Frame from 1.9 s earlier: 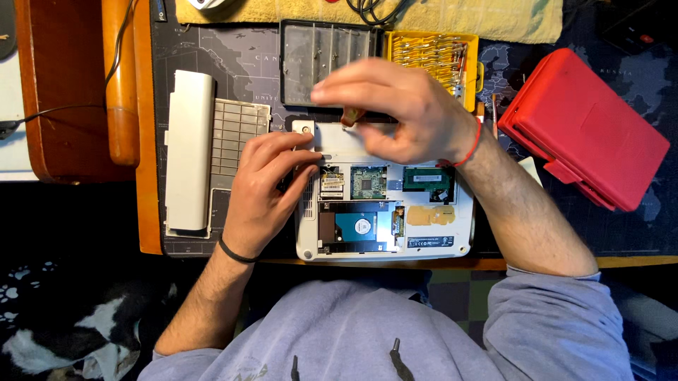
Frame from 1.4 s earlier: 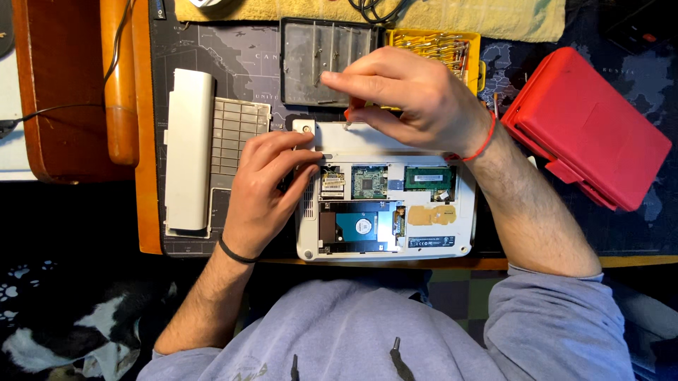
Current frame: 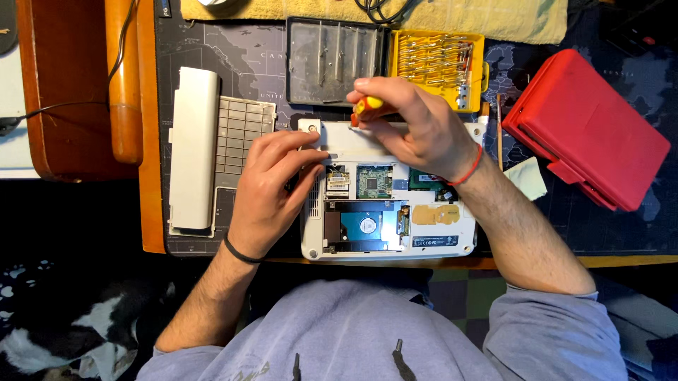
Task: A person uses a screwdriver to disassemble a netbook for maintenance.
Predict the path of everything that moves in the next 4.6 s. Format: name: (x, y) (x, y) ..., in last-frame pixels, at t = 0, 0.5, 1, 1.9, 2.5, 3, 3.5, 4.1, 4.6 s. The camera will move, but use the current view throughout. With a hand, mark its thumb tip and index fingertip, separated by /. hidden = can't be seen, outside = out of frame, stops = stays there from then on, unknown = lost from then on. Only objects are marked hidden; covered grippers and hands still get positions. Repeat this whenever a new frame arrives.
red and yellow screwdriver: (366, 109) (374, 101) (375, 102) (427, 129) (433, 119) (428, 120) (428, 118) (428, 118) (421, 117)
metal screwdriver bit: hidden (354, 121) (353, 122) (369, 139) hidden hidden hidden hidden hidden
metal screwdriver bit: (335, 102) (335, 102) (335, 102) (335, 102) (335, 102) (335, 102) (345, 90) (340, 90) (352, 100)
left hand: (321, 167)/(323, 155) (320, 165)/(322, 148) (320, 165)/(322, 150) (363, 161)/(361, 137) (345, 84)/(339, 87) (320, 81)/(314, 88) (323, 77)/(315, 95) (325, 92)/(319, 94) (364, 109)/(371, 88)
right hand: (360, 126)/(361, 86) (372, 116)/(379, 75) (369, 120)/(380, 77) (421, 137)/(441, 109) (425, 123)/(447, 100) (418, 128)/(439, 106) (419, 125)/(440, 105) (418, 126)/(442, 105) (411, 127)/(417, 100)

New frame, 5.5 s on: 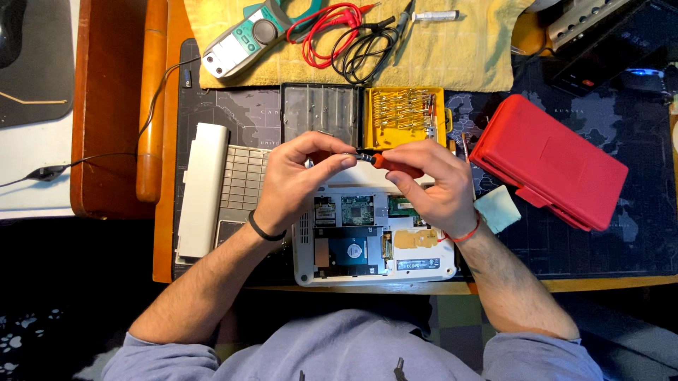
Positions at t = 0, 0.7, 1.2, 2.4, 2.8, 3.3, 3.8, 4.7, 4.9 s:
red and yellow screwdriver: (392, 162) (402, 160) (403, 134) (337, 150) (331, 153) (331, 148) (330, 146) (324, 158) (324, 155)
left hand: (356, 161)/(351, 149) (360, 166)/(357, 151) (316, 171)/(312, 145) (305, 188)/(308, 180) (304, 189)/(308, 181) unknown
right hand: (389, 169)/(386, 155) (398, 170)/(395, 151) (402, 142)/(411, 110) (335, 159)/(325, 128) (332, 161)/(315, 138) (336, 151)/(317, 134) (331, 154)/(314, 134) (326, 165)/(304, 143) (322, 157)/(304, 140)

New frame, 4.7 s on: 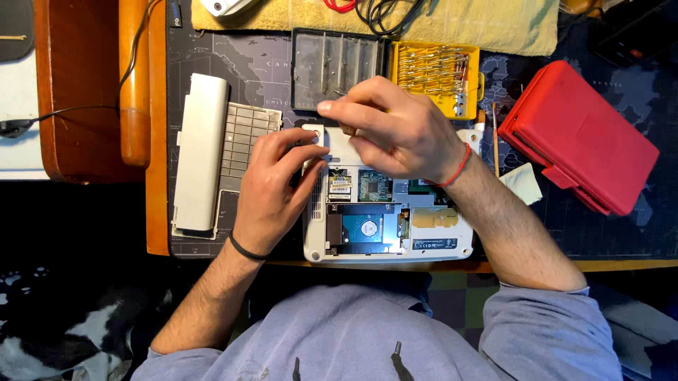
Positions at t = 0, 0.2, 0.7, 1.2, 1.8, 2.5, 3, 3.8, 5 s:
red and yellow screwdriver: (350, 127) (349, 123) (361, 115) (353, 121) (351, 115) (353, 119) (343, 112) (356, 109) (355, 115)
left hand: (323, 162)/(325, 149) (322, 156)/(325, 130) (373, 124)/(350, 105) (353, 122)/(366, 104) (387, 136)/(346, 113) (377, 129)/(373, 113) (381, 127)/(354, 104) (357, 120)/(362, 99) (362, 116)/(369, 101)
right hand: (350, 135)/(327, 108) (346, 125)/(328, 104) (355, 130)/(352, 99) (401, 131)/(393, 84) (439, 147)/(428, 133) (436, 140)/(427, 133) stops

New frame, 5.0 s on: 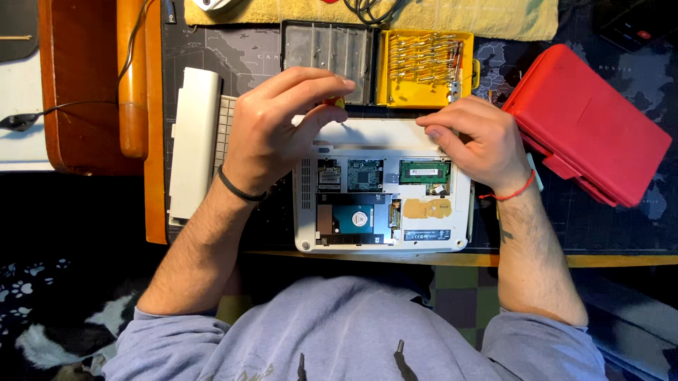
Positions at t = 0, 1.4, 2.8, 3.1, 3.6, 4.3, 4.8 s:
red and yellow screwdriver: (336, 104) (346, 107) (344, 112) (346, 106) (355, 96) (360, 96) (360, 102)
left hand: (344, 105)/(348, 88) (341, 106)/(362, 90) (311, 147)/(314, 129) stops
right hand: (428, 128)/(421, 123) (392, 134)/(390, 103) (346, 116)/(335, 90) (346, 118)/(330, 104) (351, 110)/(336, 81) (357, 103)/(343, 79) (359, 106)/(342, 84)

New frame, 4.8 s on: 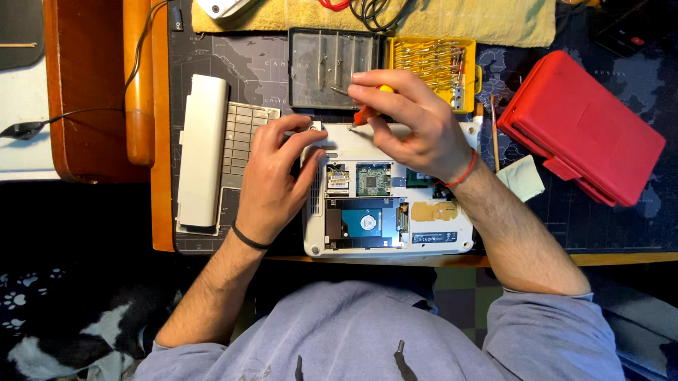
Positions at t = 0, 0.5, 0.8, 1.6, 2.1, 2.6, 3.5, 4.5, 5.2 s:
red and yellow screwdriver: (371, 107) (369, 110) (369, 110) (398, 63) (395, 49) (356, 40) (400, 77) (401, 106) (411, 120)
metal screwdriver bit: (353, 127) (352, 127) (352, 127) (360, 64) (354, 61) (332, 65) (349, 116) (342, 120) (347, 128)
left hand: (320, 151)/(323, 134) (320, 150)/(323, 134) (320, 150)/(323, 134) (320, 140)/(322, 120) (319, 145)/(321, 128) (313, 150)/(316, 129) (322, 147)/(325, 132) (332, 141)/(335, 135) (336, 136)/(342, 121)
right hand: (368, 110)/(354, 89) (372, 112)/(353, 94) (373, 113)/(354, 92) (395, 67)/(398, 51) (392, 56)/(403, 26) (350, 49)/(350, 10) (403, 77)/(407, 46) (409, 107)/(417, 86) (417, 129)/(438, 101)

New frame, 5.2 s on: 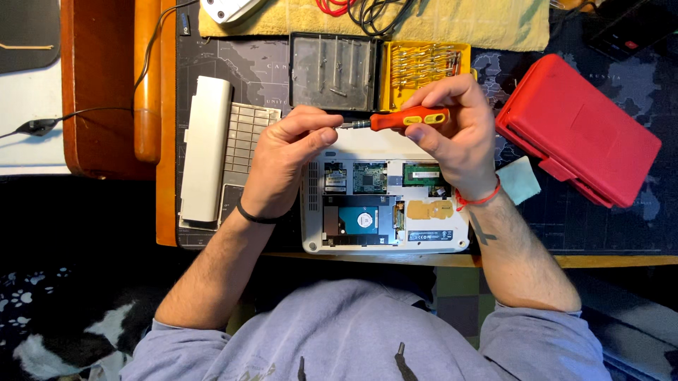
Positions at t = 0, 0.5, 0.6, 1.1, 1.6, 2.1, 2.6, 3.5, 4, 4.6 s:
red and yellow screwdriver: (405, 119) (399, 125) (398, 127) (402, 114) (406, 106) (392, 109) (386, 108) (354, 104) (354, 105) (348, 117)
metal screwdriver bit: (343, 126) (342, 125) (341, 125) (344, 120) (356, 120) (351, 125) (348, 125) (344, 124) (344, 123) hidden
left hand: (333, 135)/(339, 120) (336, 127)/(336, 111) (336, 127)/(336, 110) (339, 126)/(337, 105) (324, 136)/(319, 101) (318, 143)/(316, 112) (318, 146)/(316, 116) stops
right hand: (411, 127)/(431, 100) (398, 141)/(428, 116) (398, 144)/(424, 120) (407, 127)/(415, 96) (406, 108)/(414, 85) (388, 109)/(390, 88) (375, 114)/(381, 84) (349, 121)/(343, 81) (360, 109)/(343, 79) (346, 124)/(333, 101)

